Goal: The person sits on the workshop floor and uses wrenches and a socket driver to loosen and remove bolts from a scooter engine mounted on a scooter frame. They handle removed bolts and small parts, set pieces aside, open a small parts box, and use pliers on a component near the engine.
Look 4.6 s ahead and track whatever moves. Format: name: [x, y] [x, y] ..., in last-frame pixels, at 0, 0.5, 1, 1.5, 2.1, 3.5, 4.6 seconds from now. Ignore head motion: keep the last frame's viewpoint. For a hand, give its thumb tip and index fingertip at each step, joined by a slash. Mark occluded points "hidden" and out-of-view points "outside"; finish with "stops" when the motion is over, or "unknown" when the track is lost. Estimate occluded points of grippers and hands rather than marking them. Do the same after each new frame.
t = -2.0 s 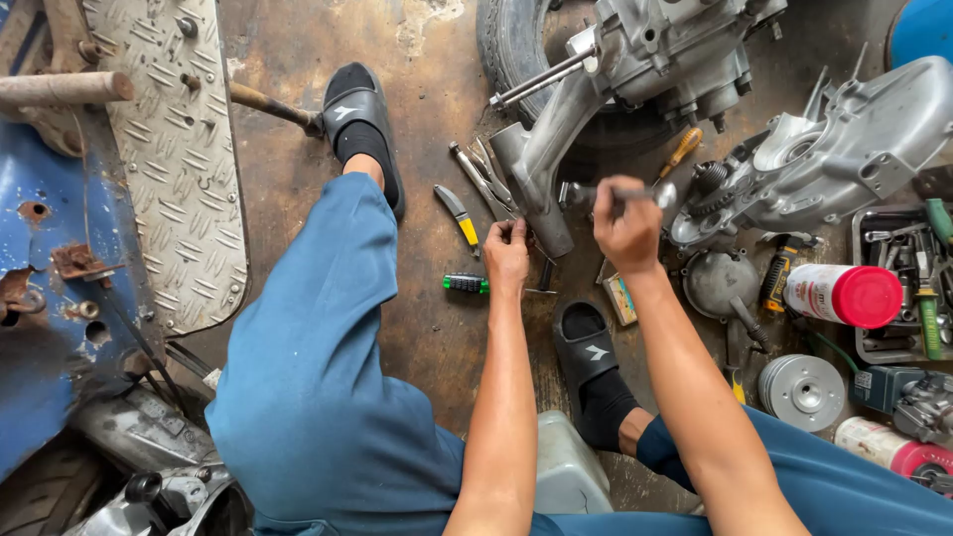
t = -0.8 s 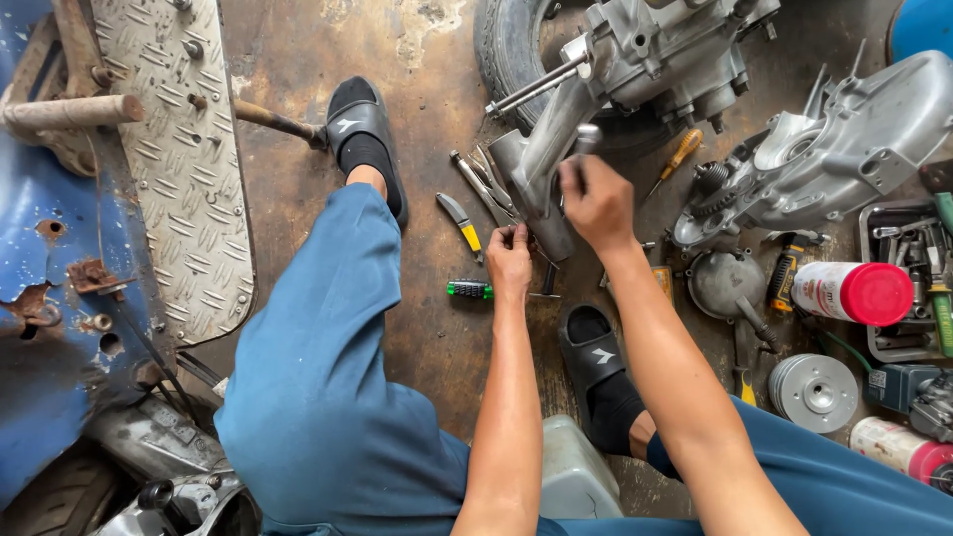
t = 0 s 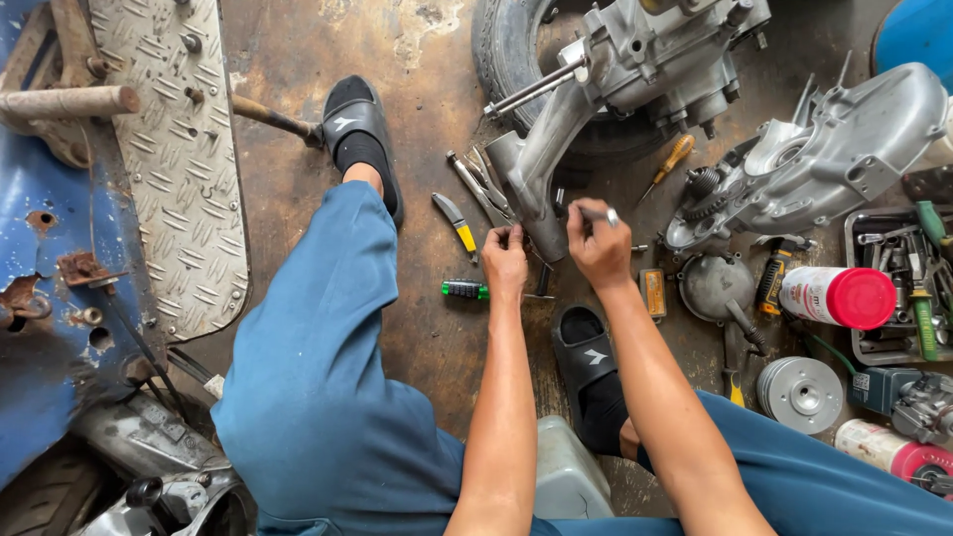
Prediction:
silver combination wrench: [596, 214] [605, 177] [596, 233] [592, 246] [568, 178] [591, 232] [590, 231]
left hand: [516, 228]/[517, 233] [515, 229]/[516, 232] [515, 228]/[515, 233] [515, 228]/[518, 234] [518, 229]/[517, 228] [539, 175]/[514, 186] [538, 182]/[517, 208]
right hand: [572, 206]/[574, 206] [581, 177]/[582, 179] [583, 224]/[586, 224] [583, 236]/[585, 235] [544, 173]/[558, 172] [590, 247]/[582, 225] [601, 250]/[591, 235]

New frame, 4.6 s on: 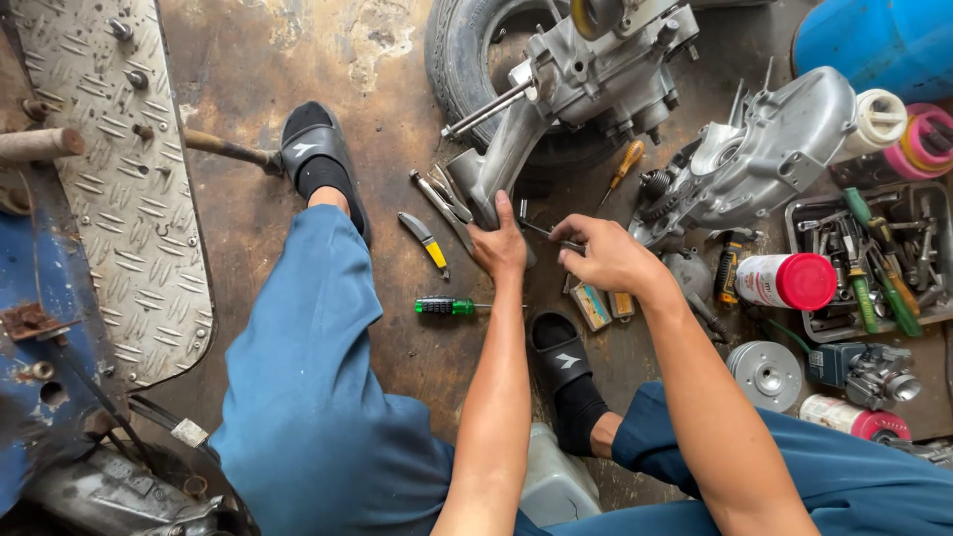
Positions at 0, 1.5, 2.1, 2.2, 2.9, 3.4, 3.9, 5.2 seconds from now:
silver combination wrench: [557, 238] [574, 237] [566, 246] [566, 248] [555, 191] [563, 166] [575, 229] [545, 241]
left hand: [503, 194]/[487, 221] [485, 224]/[488, 231] [484, 227]/[494, 229] [483, 226]/[492, 230] [494, 221]/[496, 225] [490, 210]/[494, 218] [485, 222]/[509, 220] [483, 224]/[496, 226]
right hand: [570, 256]/[559, 242] [575, 251]/[567, 235] [578, 275]/[571, 250] [576, 276]/[569, 253] [541, 197]/[540, 194] [551, 165]/[559, 172] [596, 248]/[596, 247] [558, 272]/[545, 246]

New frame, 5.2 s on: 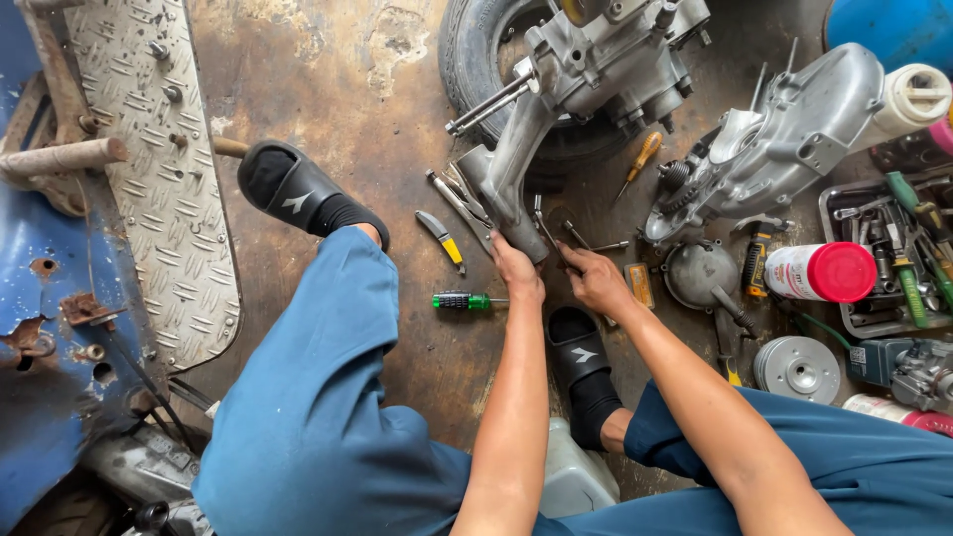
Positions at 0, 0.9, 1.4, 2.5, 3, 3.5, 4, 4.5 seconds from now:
silver combination wrench: [554, 241] [557, 244] [558, 244] [554, 235] [555, 228] [581, 233] [575, 248] [604, 234]
left hand: [491, 226]/[506, 228] [490, 232]/[528, 231] [500, 222]/[518, 222] [499, 224]/[515, 220] [491, 231]/[509, 226] [496, 226]/[498, 233] [491, 220]/[494, 228] [468, 241]/[486, 242]
right hand: [567, 272]/[554, 247] [569, 270]/[553, 243] [569, 267]/[551, 238] [578, 255]/[570, 252] [575, 248]/[581, 248] [597, 254]/[589, 235] [580, 277]/[580, 271] [600, 260]/[597, 259]

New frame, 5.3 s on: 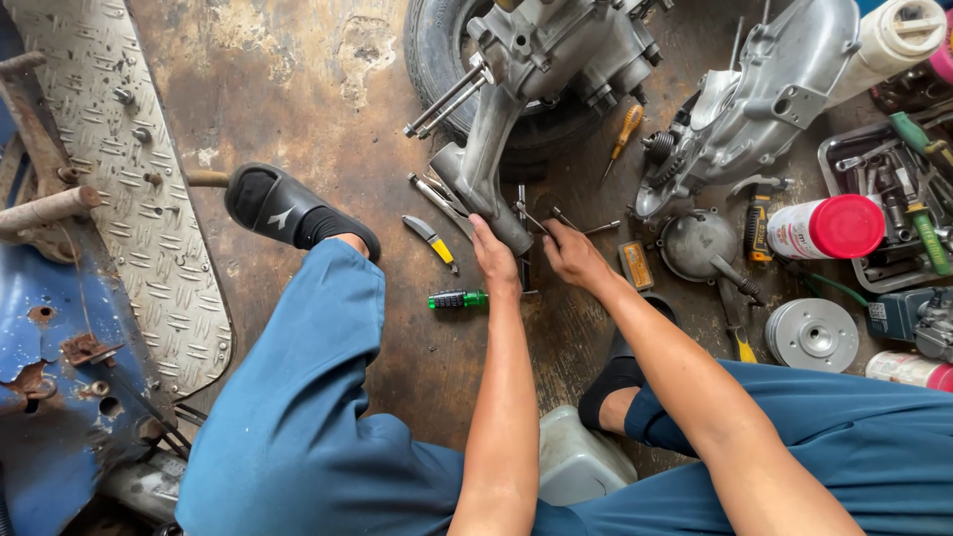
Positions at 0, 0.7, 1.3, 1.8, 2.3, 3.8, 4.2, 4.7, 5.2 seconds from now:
left hand: [475, 205]/[487, 209] [476, 233]/[487, 229] [474, 225]/[485, 219] [486, 227]/[488, 228] [480, 233]/[483, 233] [508, 196]/[473, 215] [507, 199]/[474, 214] [504, 196]/[474, 211] [471, 225]/[481, 225]
right hand: [547, 239]/[540, 227] [536, 233]/[529, 218] [552, 246]/[554, 242] [551, 248]/[536, 218] [550, 246]/[536, 224] [542, 247]/[529, 221] [547, 248]/[532, 223] [547, 247]/[536, 228] [559, 239]/[549, 223]

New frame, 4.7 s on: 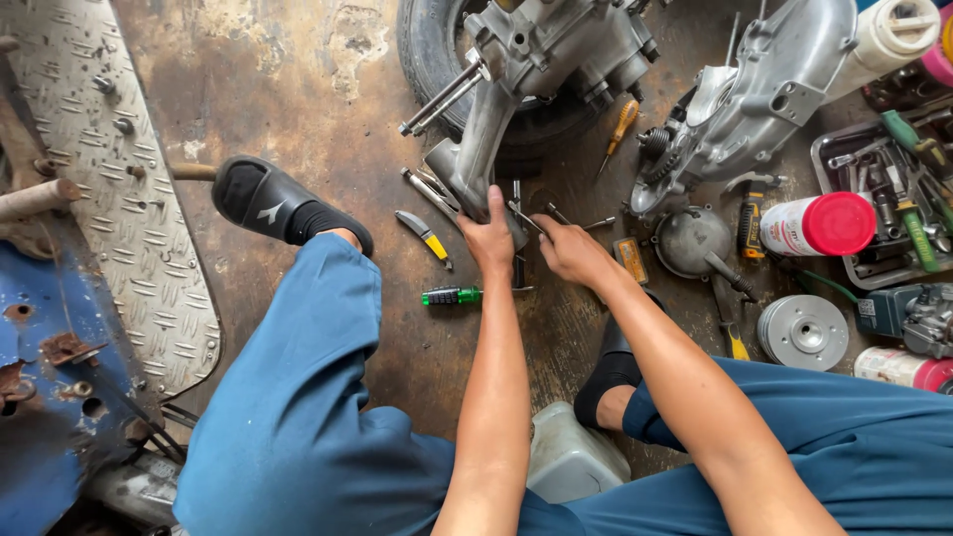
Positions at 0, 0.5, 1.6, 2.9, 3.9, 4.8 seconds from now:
silver combination wrench: [532, 223] [541, 212] [492, 253] [482, 260] [499, 274] [506, 271]
left hand: [499, 187]/[470, 202] [466, 216]/[476, 217] [485, 243]/[463, 228] [490, 237]/[496, 241] [495, 251]/[476, 227] [506, 254]/[480, 226]
right hand: [543, 238]/[532, 219] [555, 230]/[545, 214] [508, 270]/[513, 269] [512, 193]/[504, 199] [510, 200]/[516, 205] [508, 194]/[515, 208]

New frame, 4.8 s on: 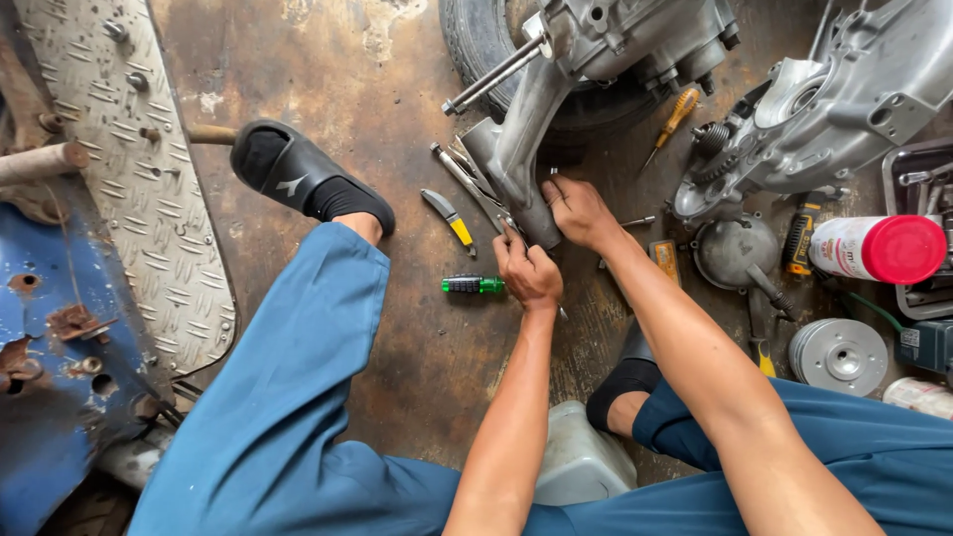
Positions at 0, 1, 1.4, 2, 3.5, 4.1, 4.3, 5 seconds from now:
silver combination wrench: [533, 268] [522, 267] [511, 251] [530, 270] [510, 252] [523, 255] [527, 260] [534, 265]
left hand: [535, 250]/[511, 217] [518, 241]/[509, 216] [515, 227]/[522, 223] [526, 246]/[508, 214] [515, 226]/[523, 232] [516, 208]/[529, 227] [515, 209]/[524, 221] [534, 221]/[511, 210]

